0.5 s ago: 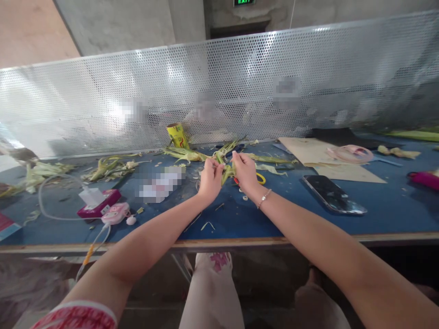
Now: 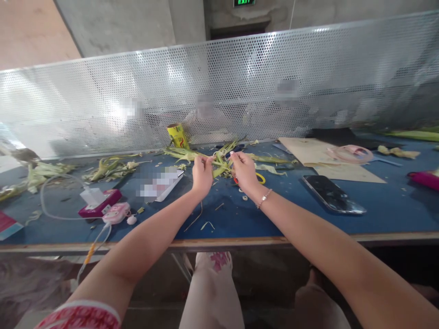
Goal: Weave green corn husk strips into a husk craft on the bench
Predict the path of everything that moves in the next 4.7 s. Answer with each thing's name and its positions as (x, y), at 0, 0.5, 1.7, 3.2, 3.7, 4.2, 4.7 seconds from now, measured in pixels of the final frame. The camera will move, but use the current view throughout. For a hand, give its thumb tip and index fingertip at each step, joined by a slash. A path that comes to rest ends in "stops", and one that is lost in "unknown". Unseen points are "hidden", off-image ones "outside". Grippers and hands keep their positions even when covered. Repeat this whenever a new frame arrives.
left hand: (210, 158)/(208, 163) (222, 164)/(217, 167) (225, 162)/(224, 167) (217, 160)/(214, 164) (227, 167)/(222, 169) (218, 162)/(215, 164) (220, 159)/(217, 169)

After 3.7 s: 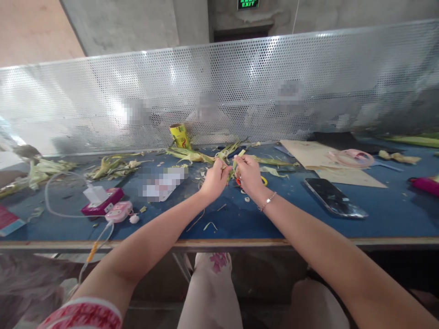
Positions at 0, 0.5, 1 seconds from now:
left hand: (230, 168)/(225, 170) (220, 163)/(217, 165) (223, 160)/(219, 170)
right hand: (235, 155)/(237, 163) (226, 159)/(229, 169) (227, 161)/(230, 168)

